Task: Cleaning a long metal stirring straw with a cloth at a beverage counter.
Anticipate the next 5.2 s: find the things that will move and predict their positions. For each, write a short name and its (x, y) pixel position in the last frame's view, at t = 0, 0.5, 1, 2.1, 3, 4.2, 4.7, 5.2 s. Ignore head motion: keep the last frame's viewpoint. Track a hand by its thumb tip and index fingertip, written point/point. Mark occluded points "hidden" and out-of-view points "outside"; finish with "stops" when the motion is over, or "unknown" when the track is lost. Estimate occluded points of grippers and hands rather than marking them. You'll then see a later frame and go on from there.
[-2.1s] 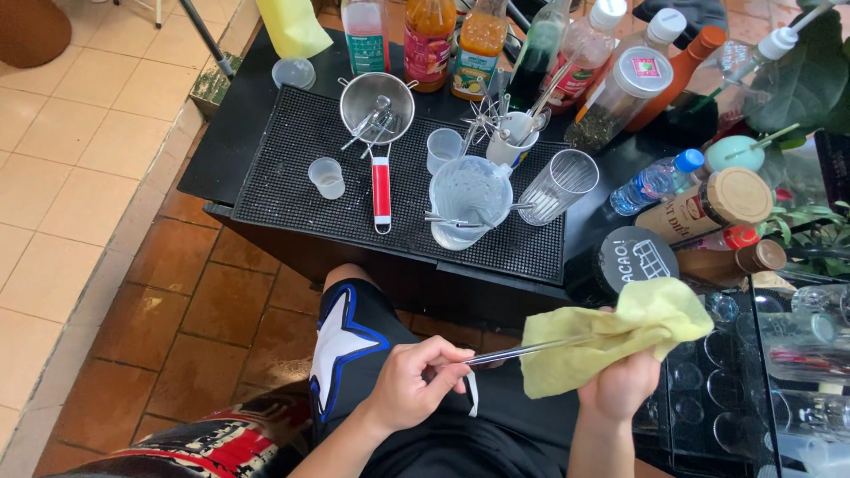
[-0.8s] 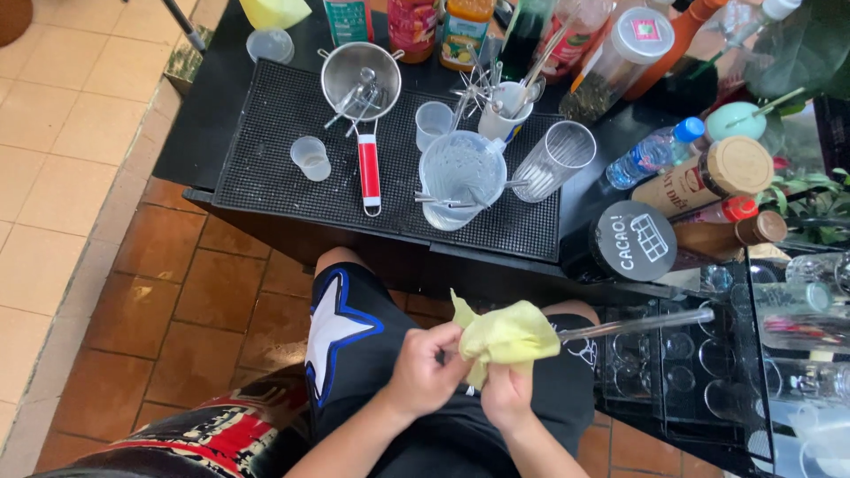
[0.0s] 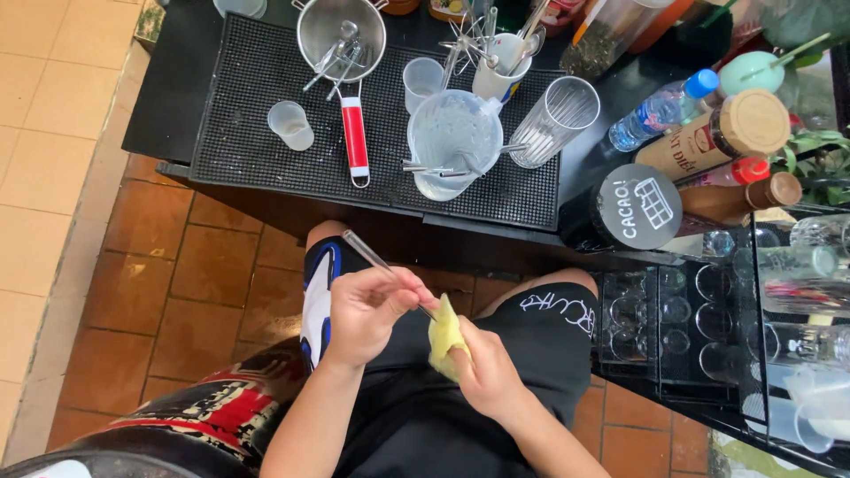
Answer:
yellow cleaning cloth: (446, 337) (473, 340) (470, 377) (466, 390) (464, 353) (710, 325) (538, 334) (563, 327)
clear glass straw: (396, 276) (413, 292) (433, 321) (387, 318) hidden (518, 255) hidden hidden
left hand: (412, 293)/(418, 287) (351, 251)/(356, 242) (391, 288)/(405, 285) (319, 267)/(326, 260) (461, 327)/(462, 313) (436, 271)/(428, 261) outside outside
right hand: (451, 347)/(434, 330) (477, 353)/(469, 341) (482, 365)/(457, 354) (479, 385)/(459, 398) (473, 338)/(449, 341) (787, 348)/(740, 363) (586, 343)/(564, 310) (579, 330)/(557, 312)

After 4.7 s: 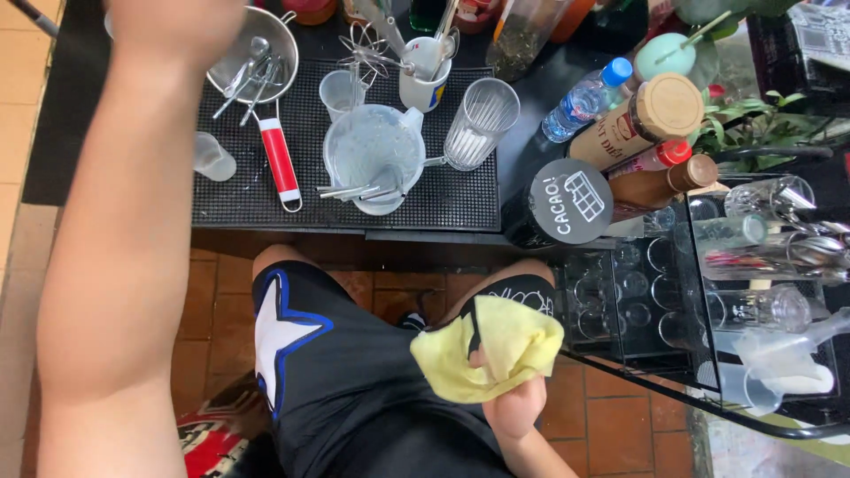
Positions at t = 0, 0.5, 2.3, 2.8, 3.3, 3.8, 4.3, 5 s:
yellow cleaning cloth: (491, 348) (517, 336) (470, 341) (457, 327) (449, 349) (447, 347) (439, 348) (438, 347)
long metal straw: hidden hidden hidden hidden (339, 200) (282, 224) (309, 230) (343, 218)
left hand: outside outside/(270, 4) unknown
right hand: (538, 353)/(515, 320) (532, 339)/(510, 321) (494, 320)/(477, 303) (497, 305)/(467, 287) (483, 326)/(452, 308) (482, 327)/(452, 309) (469, 327)/(441, 314) (468, 328)/(441, 315)

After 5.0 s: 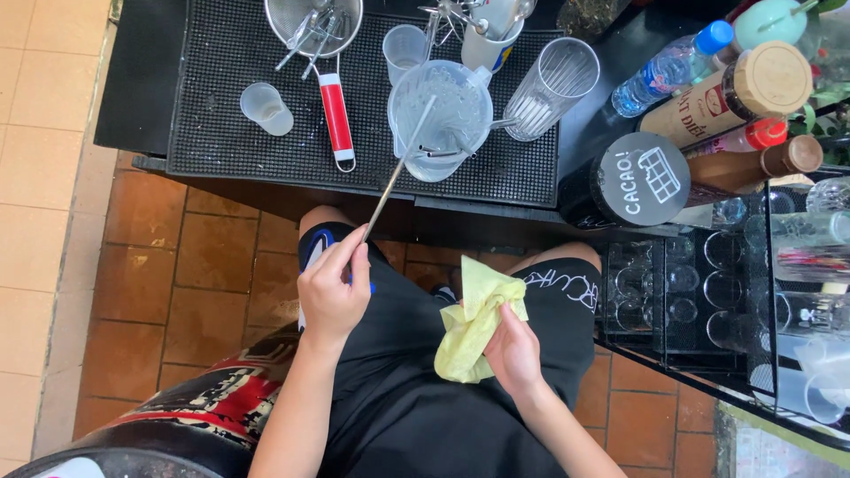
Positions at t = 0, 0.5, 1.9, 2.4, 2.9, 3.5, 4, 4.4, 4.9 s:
yellow cleaning cloth: (474, 319) (474, 321) (489, 285) (524, 278) (581, 250) (529, 287) (589, 263) (592, 265) (493, 301)
long metal straw: (396, 175) (401, 174) (513, 259) (510, 312) (556, 312) (570, 279) (559, 302) (552, 304) (546, 261)
left hand: (360, 245)/(361, 226) (373, 250)/(372, 231) (472, 331)/(469, 324) (483, 342)/(492, 341) (496, 367)/(512, 373) (495, 340)/(490, 331) (482, 340)/(489, 335) (476, 328)/(495, 341) (463, 330)/(467, 333)
right hand: (507, 303)/(480, 287) (507, 299)/(480, 284) (503, 289)/(480, 282) (549, 265)/(536, 274) (656, 245)/(638, 261) (562, 286)/(551, 293) (655, 255)/(640, 267) (656, 263)/(641, 277) (505, 305)/(485, 312)

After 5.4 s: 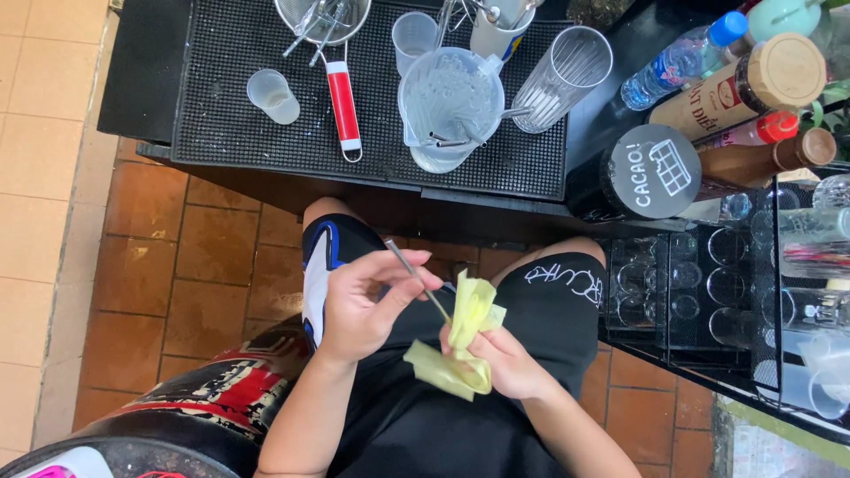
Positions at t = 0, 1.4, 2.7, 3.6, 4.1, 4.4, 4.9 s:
yellow cleaning cloth: (462, 339) (443, 321) (453, 329) (469, 345) (484, 332) (482, 338) (479, 363)
long metal straw: (436, 301) hidden (414, 309) (438, 324) (449, 323) (434, 326) (407, 331)
left hand: (417, 283)/(423, 250) (411, 318)/(405, 305) (371, 285)/(373, 277) (375, 273)/(389, 272) (425, 309)/(410, 300) (468, 334)/(464, 322) (352, 305)/(355, 297)
right hand: (466, 334)/(445, 345) (435, 338)/(416, 318) (451, 333)/(431, 340) (473, 341)/(456, 364) (481, 349)/(459, 338) (478, 341)/(460, 346) (480, 367)/(462, 377)

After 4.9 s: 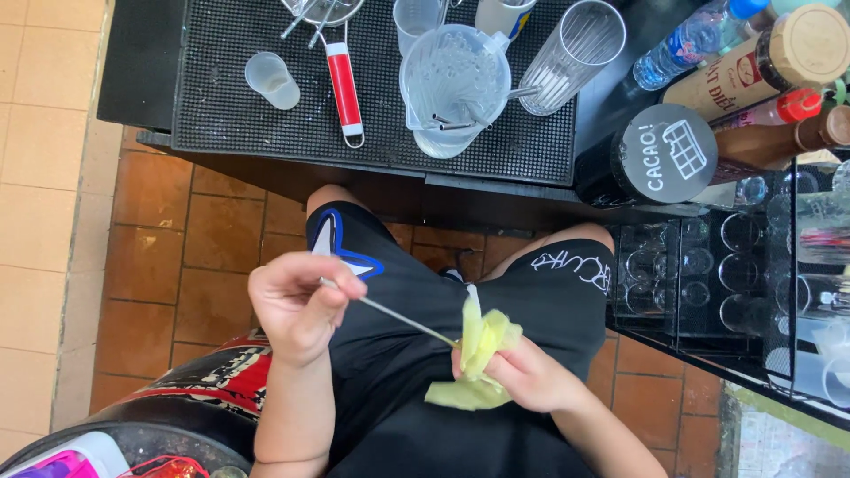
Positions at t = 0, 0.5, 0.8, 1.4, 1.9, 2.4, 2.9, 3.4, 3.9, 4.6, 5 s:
yellow cleaning cloth: (478, 352) (486, 329) (493, 324) (469, 340) (472, 317) (471, 343) (473, 342) (480, 314) (478, 318) (486, 329) (480, 306)
long metal straw: (405, 320) (448, 317) (438, 314) (417, 307) (444, 298) (449, 319) (426, 303) (420, 296) (415, 289) (427, 292) (433, 294)
left hand: (348, 294)/(351, 286) (427, 300)/(404, 295) (455, 324)/(446, 313) (350, 267)/(345, 261) (425, 283)/(420, 273) (433, 308)/(434, 300) (373, 261)/(368, 249) (454, 301)/(458, 285) (351, 249)/(342, 236) (461, 308)/(463, 299) (398, 267)/(393, 263)
right hand: (479, 356)/(461, 366) (482, 344)/(457, 336) (477, 340)/(451, 323) (465, 339)/(449, 350) (467, 317)/(448, 321) (474, 329)/(459, 358) (470, 338)/(454, 356) (474, 305)/(451, 301) (472, 324)/(454, 335) (488, 319)/(473, 344) (464, 319)/(443, 322)

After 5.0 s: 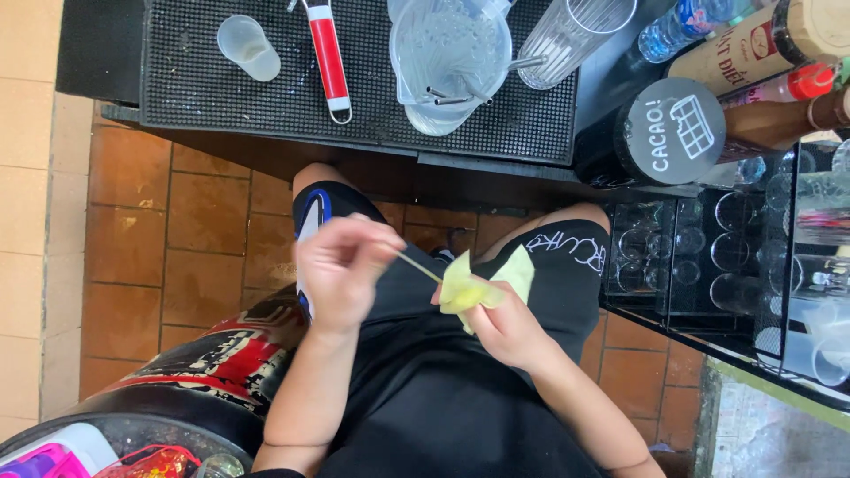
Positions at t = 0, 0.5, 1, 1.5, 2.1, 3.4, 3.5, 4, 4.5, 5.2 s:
yellow cleaning cloth: (478, 285) (484, 317) (479, 303) (479, 289) (478, 313) (482, 361) (472, 369) (512, 276) (464, 275) (473, 374)
long metal straw: (430, 274) (444, 303) (433, 287) (423, 272) (452, 302) (462, 325) (462, 326) (398, 213) (441, 252) (441, 306)
left hand: (394, 246)/(388, 241) (381, 257)/(390, 252) (448, 292)/(451, 285) (353, 241)/(354, 233) (435, 277)/(433, 269) (475, 302)/(485, 282) (450, 284)/(455, 272) (283, 184)/(281, 170) (425, 239)/(428, 234) (375, 256)/(384, 252)
right hand: (462, 299)/(440, 302) (480, 328)/(465, 348) (475, 305)/(448, 312) (471, 303)/(446, 299) (476, 317)/(460, 345) (485, 346)/(473, 371) (474, 357)/(466, 385) (512, 267)/(496, 268) (481, 318)/(457, 296) (487, 334)/(463, 342)

